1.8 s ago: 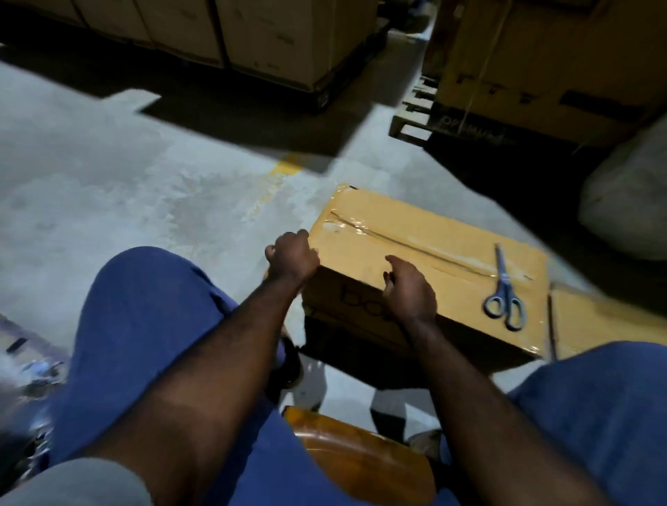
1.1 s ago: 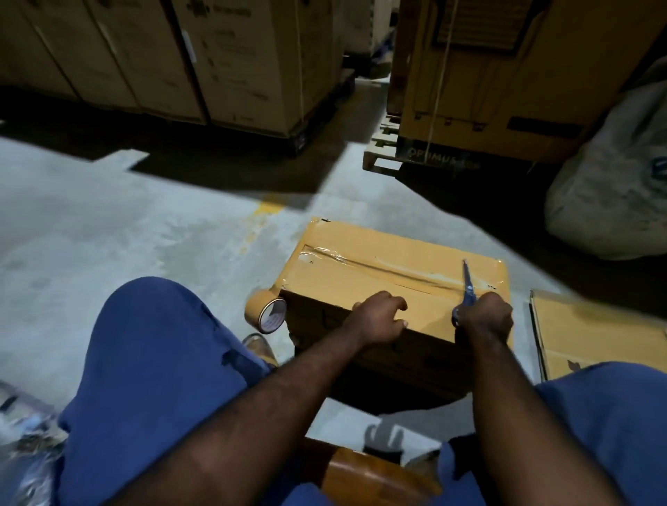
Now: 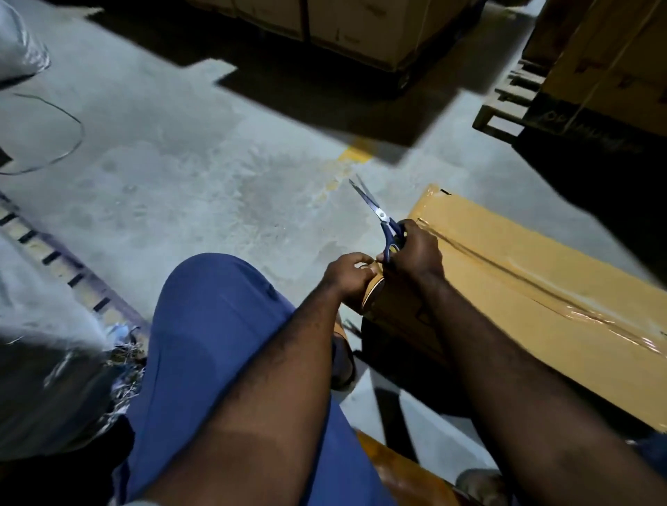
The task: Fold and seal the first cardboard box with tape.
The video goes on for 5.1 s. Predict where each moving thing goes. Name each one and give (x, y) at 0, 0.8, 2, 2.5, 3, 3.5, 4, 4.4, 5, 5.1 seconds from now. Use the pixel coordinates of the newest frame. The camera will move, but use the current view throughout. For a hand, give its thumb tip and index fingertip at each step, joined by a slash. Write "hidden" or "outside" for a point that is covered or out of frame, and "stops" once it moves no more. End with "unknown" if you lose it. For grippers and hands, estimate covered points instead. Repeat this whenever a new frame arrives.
blue-handled scissors: (386, 221) (401, 244) (403, 292) (402, 294) (397, 289) (448, 264) (458, 261) stops
brown packing tape roll: (371, 289) (359, 304) (361, 312) (360, 315) (343, 290) (349, 256) (344, 250) (347, 247) (533, 362) (552, 374)
left hand: (374, 269)/(373, 265) (370, 285)/(359, 289) (369, 287)/(358, 295) (367, 290)/(357, 297) (339, 266)/(335, 272) (335, 235)/(339, 233) (329, 231)/(333, 229) (334, 228)/(339, 226) (514, 300)/(517, 301) (537, 312)/(540, 314)
right hand: (380, 260)/(395, 234) (396, 270)/(399, 251) (408, 299)/(419, 312) (412, 305)/(425, 316) (408, 306)/(406, 306) (457, 295)/(463, 285) (371, 269)/(376, 263) (372, 289)/(377, 285) (526, 313)/(521, 287) (541, 325)/(532, 300)

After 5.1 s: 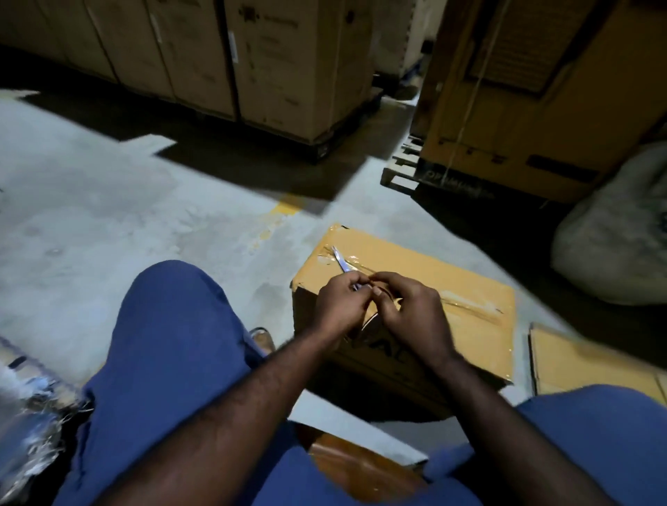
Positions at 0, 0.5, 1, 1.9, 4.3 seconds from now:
blue-handled scissors: (343, 264) (343, 264) (343, 264) (350, 269) (555, 342)
brown packing tape roll: (370, 310) (381, 303) (380, 304) (328, 281) (492, 436)
left hand: (376, 285)/(378, 286) (380, 282)/(380, 283) (379, 284)/(378, 280) (326, 278)/(326, 282) (557, 367)/(566, 367)
right hand: (376, 290)/(371, 277) (389, 289)/(381, 283) (384, 289)/(383, 291) (347, 304)/(347, 285) (542, 349)/(537, 351)

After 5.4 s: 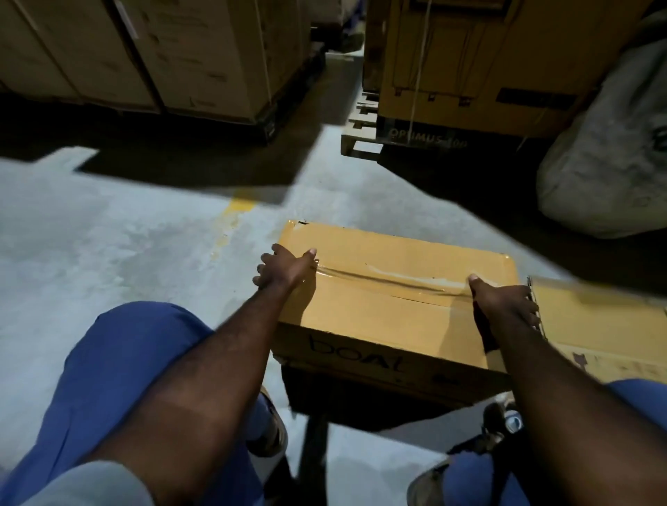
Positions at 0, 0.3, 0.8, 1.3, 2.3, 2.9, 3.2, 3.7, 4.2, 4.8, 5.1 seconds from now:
brown boAt cardboard box: (394, 308) (397, 256) (379, 302) (378, 320) (388, 316) (382, 351) (391, 349) (389, 344) (388, 328) (381, 333) (379, 340)
left hand: (313, 251)/(277, 250) (286, 206)/(269, 212) (266, 273)/(279, 298) (302, 285)/(290, 298) (277, 289)/(255, 310) (251, 305)/(240, 298) (282, 301)/(254, 285) (288, 347)/(279, 313) (295, 349)/(292, 324) (348, 332)/(330, 337) (347, 309)/(330, 316)
right hand: (472, 277)/(520, 298) (485, 250)/(529, 265) (475, 308)/(475, 315) (452, 303)/(475, 317) (490, 343)/(494, 362) (414, 319)/(430, 326) (443, 358)/(453, 358) (412, 347)/(424, 287) (424, 306)/(433, 259) (429, 313)/(437, 312) (435, 278)/(441, 281)

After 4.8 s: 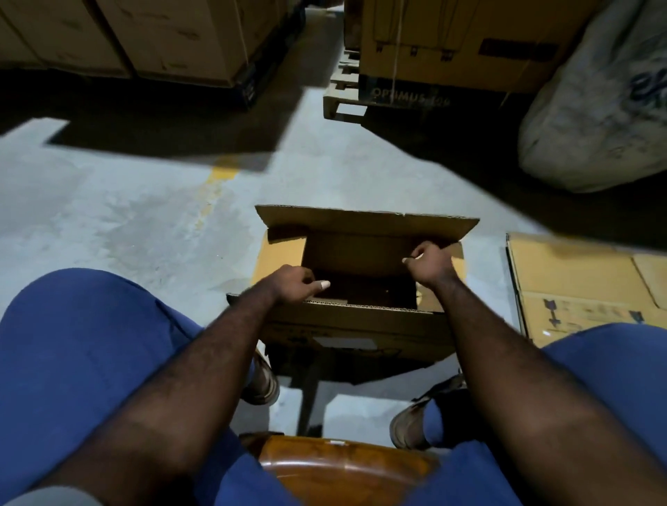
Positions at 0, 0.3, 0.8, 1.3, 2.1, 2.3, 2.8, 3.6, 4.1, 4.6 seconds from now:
brown boAt cardboard box: (360, 282) (358, 284) (355, 275) (357, 279) (283, 217) (187, 194) (10, 272) outside outside outside
left hand: (328, 281)/(312, 288) (326, 259)/(310, 268) (317, 247)/(304, 244) (314, 282)/(289, 256) (247, 215)/(218, 202) (164, 205)/(126, 190) outside (71, 317)/(19, 304) (78, 300)/(38, 286) (205, 198)/(196, 173)
right hand: (405, 261)/(412, 261) (409, 226)/(415, 230) (389, 234)/(403, 237) (395, 289)/(404, 270) (345, 212)/(372, 205) (265, 184)/(292, 168) (82, 228)/(97, 203) (110, 258)/(95, 249) (144, 283)/(119, 267) (250, 197)/(232, 176)

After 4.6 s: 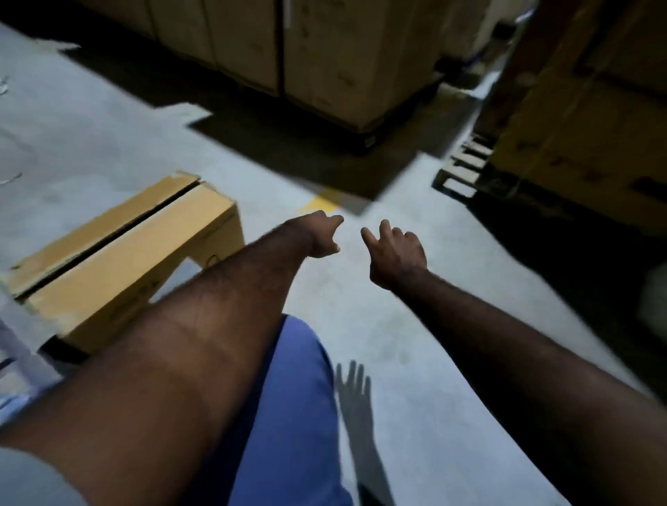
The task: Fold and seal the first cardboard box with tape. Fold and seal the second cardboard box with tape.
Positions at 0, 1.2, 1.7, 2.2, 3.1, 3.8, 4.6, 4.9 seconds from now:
Beardo cardboard box with fragile sticker: outside outside outside outside outside outside (638, 421) (588, 395)
left hand: (339, 246)/(336, 217) outside outside outside outside outside (519, 317)/(499, 330) (515, 375)/(495, 369)
right hand: (383, 263)/(372, 235) outside unknown

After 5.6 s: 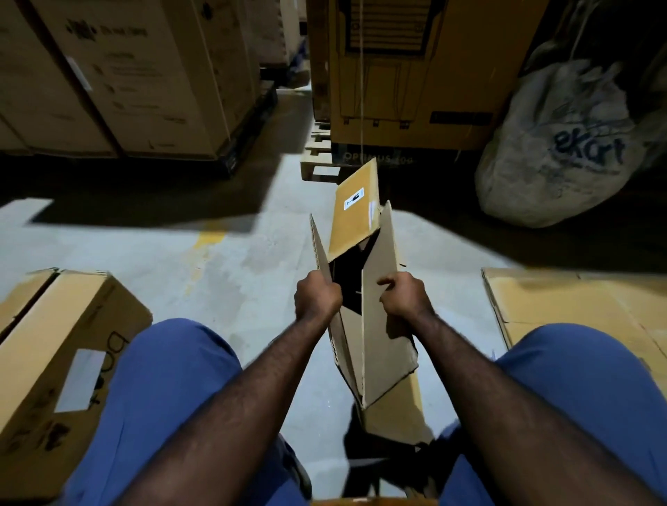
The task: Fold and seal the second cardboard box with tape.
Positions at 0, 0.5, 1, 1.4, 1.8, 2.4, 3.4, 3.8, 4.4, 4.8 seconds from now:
Beardo cardboard box with fragile sticker: (363, 292) (356, 275) (349, 303) (356, 301) (365, 302) (371, 310) (361, 322) (362, 324) (357, 332) (356, 308)
left hand: (328, 289)/(323, 286) (294, 276)/(277, 258) (319, 323)/(302, 319) (340, 294)/(319, 251) (301, 238)/(297, 232) (215, 269)/(197, 267) (256, 387)/(270, 311) (240, 359)/(276, 314) (242, 361)/(266, 320) (238, 331)/(272, 319)
right hand: (389, 298)/(377, 282) (423, 268)/(426, 252) (446, 286)/(444, 260) (444, 280)/(440, 257) (475, 260)/(472, 238) (511, 273)/(507, 251) (460, 381)/(472, 319) (467, 383)/(466, 316) (438, 405)/(433, 343) (445, 367)/(428, 335)

